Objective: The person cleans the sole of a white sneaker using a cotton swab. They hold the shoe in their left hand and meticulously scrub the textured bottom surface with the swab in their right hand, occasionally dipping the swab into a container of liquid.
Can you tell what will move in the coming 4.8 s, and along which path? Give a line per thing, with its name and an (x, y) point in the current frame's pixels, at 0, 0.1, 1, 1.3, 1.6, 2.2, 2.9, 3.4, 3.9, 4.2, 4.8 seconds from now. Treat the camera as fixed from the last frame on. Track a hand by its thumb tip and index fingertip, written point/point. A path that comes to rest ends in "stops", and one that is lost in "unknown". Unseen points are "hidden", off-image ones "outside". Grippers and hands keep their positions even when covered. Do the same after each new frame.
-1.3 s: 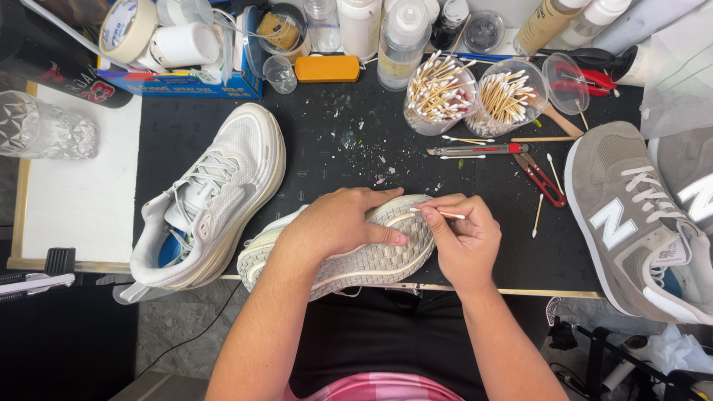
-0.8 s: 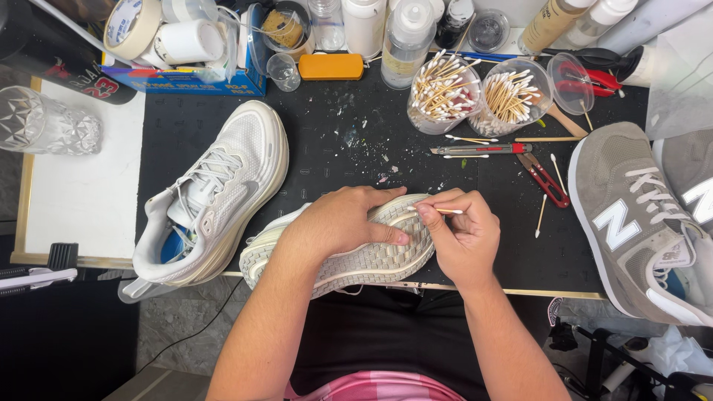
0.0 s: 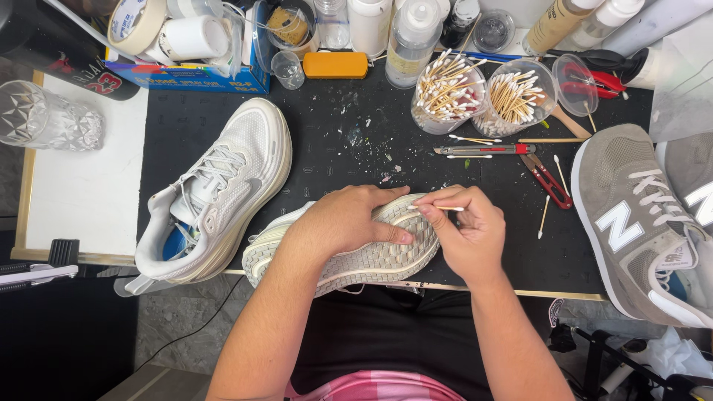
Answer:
wooden cotton swab: (437, 208) (435, 208) (434, 203) (432, 203) (431, 202) (428, 213) (414, 211) (451, 148) (490, 81) hidden hidden
left hand: (413, 247)/(407, 190) (413, 248)/(407, 190) (412, 250)/(406, 191) (412, 250)/(406, 191) (413, 249)/(407, 191) (411, 251)/(406, 191) (410, 249)/(405, 193) (409, 246)/(403, 205) (413, 247)/(407, 191) stops
right hand: (424, 207)/(437, 207) (424, 206)/(437, 207) (423, 205)/(435, 201) (418, 206)/(430, 202) (418, 205)/(430, 201) (414, 214)/(427, 215) (401, 210)/(412, 209) (403, 209)/(397, 200) (490, 87)/(485, 78) (461, 79)/(470, 61) (478, 168)/(490, 158)

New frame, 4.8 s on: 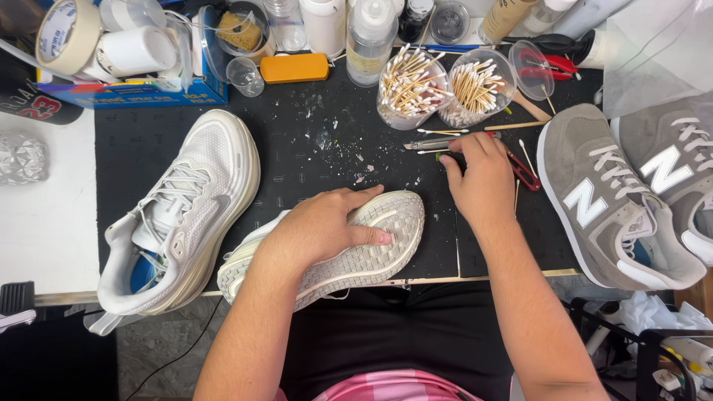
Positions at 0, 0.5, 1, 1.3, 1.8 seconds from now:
wooden cotton swab: (436, 151) (428, 165) (425, 142) (408, 7) (397, 8)
red and silver utility knife: (448, 144) (447, 141) (424, 149) stops
right hand: (447, 160)/(457, 149) (442, 170)/(442, 165) (431, 146)/(432, 137) (414, 13)/(414, 5) (404, 14)/(411, 18)

